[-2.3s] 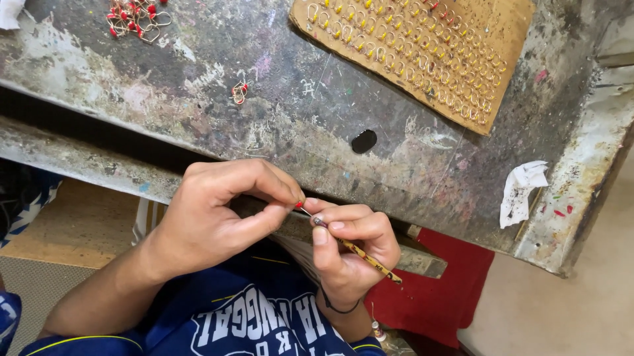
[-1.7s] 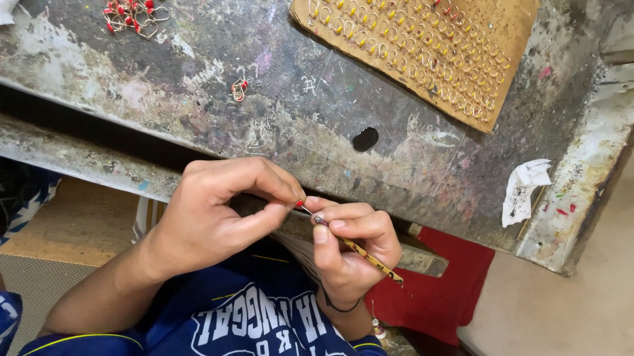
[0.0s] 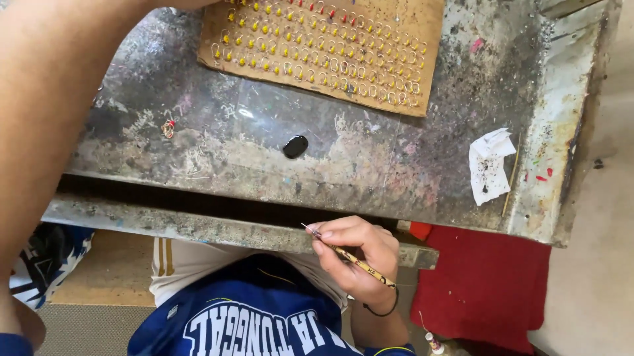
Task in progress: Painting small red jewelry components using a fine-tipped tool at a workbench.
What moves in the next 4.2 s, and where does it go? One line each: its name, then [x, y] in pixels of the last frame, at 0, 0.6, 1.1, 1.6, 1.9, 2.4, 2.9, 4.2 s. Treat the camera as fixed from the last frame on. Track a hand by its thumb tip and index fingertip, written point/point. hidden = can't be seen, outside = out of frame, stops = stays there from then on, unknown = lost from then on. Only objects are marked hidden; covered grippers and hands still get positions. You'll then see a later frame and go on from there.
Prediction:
fine-tipped painting tool with yellow handle: [352, 258] [352, 257] [352, 259] [344, 258] [344, 257] [343, 257] [344, 256] [351, 179]
small gold earring with red tip: [169, 128] [169, 128] [169, 128] hidden hidden hidden hidden [245, 218]
right hand: [315, 239]/[325, 240] [316, 239]/[325, 240] [320, 243]/[329, 240] [316, 238]/[324, 237] [316, 238]/[324, 237] [315, 236]/[324, 236] [316, 237]/[324, 237] [327, 162]/[326, 164]

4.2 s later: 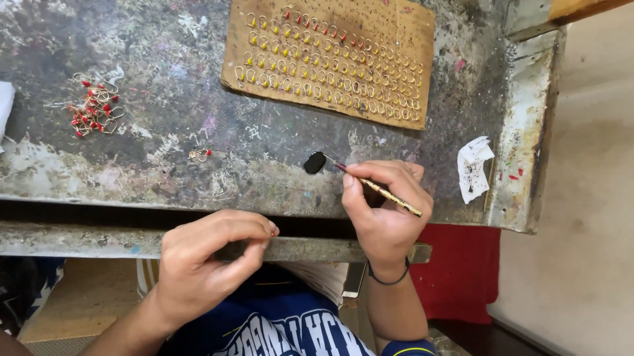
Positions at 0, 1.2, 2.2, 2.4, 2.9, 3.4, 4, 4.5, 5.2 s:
fine-tipped painting tool with yellow handle: [374, 187] [335, 264] [328, 257] [328, 256] [326, 257] [323, 259] [375, 188] [380, 192] [328, 254]
left hand: [266, 233]/[269, 240] [266, 229]/[265, 236] [270, 228]/[264, 234] [269, 228]/[264, 234] [268, 228]/[263, 234] stops
right hand: [350, 172]/[350, 174] [305, 249]/[319, 251] [294, 242]/[312, 245] [294, 242]/[312, 245] [293, 243]/[310, 245] [292, 244]/[309, 246] [348, 173]/[349, 172] [352, 178]/[357, 177] [294, 243]/[310, 245]

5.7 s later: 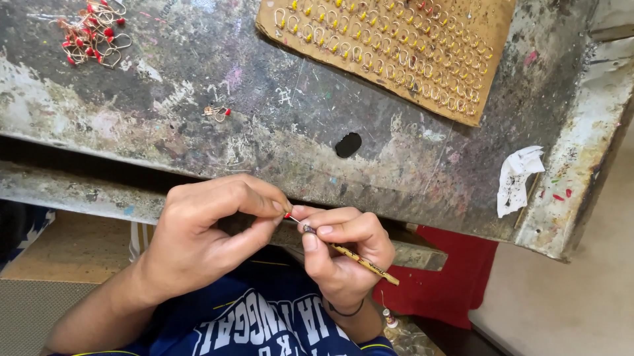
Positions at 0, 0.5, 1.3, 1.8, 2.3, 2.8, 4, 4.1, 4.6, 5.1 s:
fine-tipped painting tool with yellow handle: [346, 252] [345, 252] [346, 252] [346, 253] [344, 254] [341, 255] [408, 182] [408, 182] [397, 274] [336, 260]
small gold earring with red tip: [286, 215] [286, 215] [286, 215] [287, 215] [285, 214] [284, 215] [276, 219] [275, 219] [271, 223] [276, 224]
left hand: [280, 214]/[273, 219] [280, 214]/[274, 220] [280, 214]/[274, 219] [280, 215]/[273, 221] [281, 215]/[273, 220] [279, 215]/[272, 221] [267, 216]/[263, 223] [267, 217]/[264, 224] [263, 221]/[261, 228] [262, 222]/[262, 227]
right hand: [308, 233]/[325, 238] [308, 232]/[325, 237] [309, 232]/[326, 237] [310, 234]/[326, 237] [307, 234]/[323, 238] [304, 236]/[320, 240] [381, 160]/[384, 160] [381, 160]/[384, 160] [366, 248]/[379, 244] [303, 246]/[323, 249]

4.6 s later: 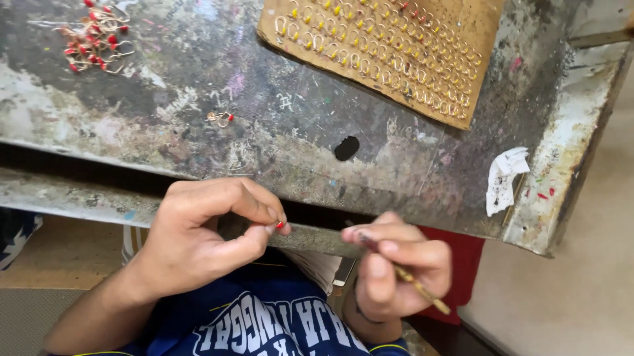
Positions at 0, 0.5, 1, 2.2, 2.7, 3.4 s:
fine-tipped painting tool with yellow handle: [400, 271] [340, 259] [338, 259] [338, 260] [337, 259] [383, 277]
right hand: [370, 246]/[382, 242] [308, 246]/[327, 249] [306, 246]/[325, 246] [306, 246]/[325, 247] [305, 247]/[324, 246] [352, 259]/[372, 258]

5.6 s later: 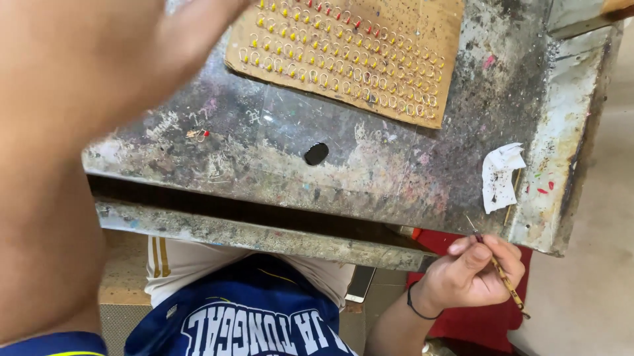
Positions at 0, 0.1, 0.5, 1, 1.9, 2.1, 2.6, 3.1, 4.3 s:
fine-tipped painting tool with yellow handle: [498, 269] [497, 268] [459, 261] [378, 190] [391, 246] [331, 258] [320, 256] stops
small gold earring with red tip: [193, 134] [193, 136] [195, 142] [261, 238] [267, 217] stops
right hand: [487, 246]/[488, 244] [486, 245]/[489, 244] [432, 229]/[449, 230] [355, 169]/[355, 170] [356, 216]/[365, 213] [306, 240]/[317, 240] [287, 236]/[305, 242] stops

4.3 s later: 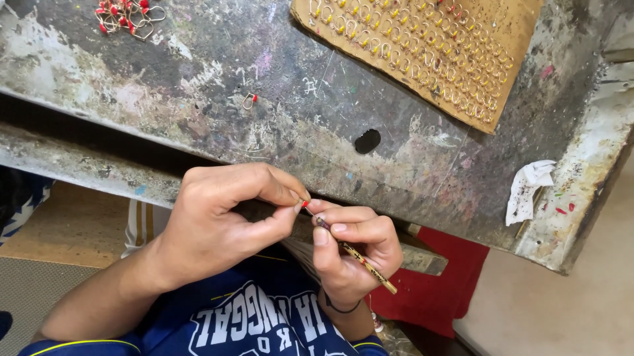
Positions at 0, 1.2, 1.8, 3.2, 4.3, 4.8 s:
fine-tipped painting tool with yellow handle: [353, 252] [431, 187] [357, 250] [356, 247] [436, 189] [361, 259]
right hand: [321, 226]/[338, 234] [407, 162]/[411, 162] [326, 227]/[342, 234] [325, 222]/[341, 229] [409, 164]/[415, 163] [327, 234]/[346, 242]

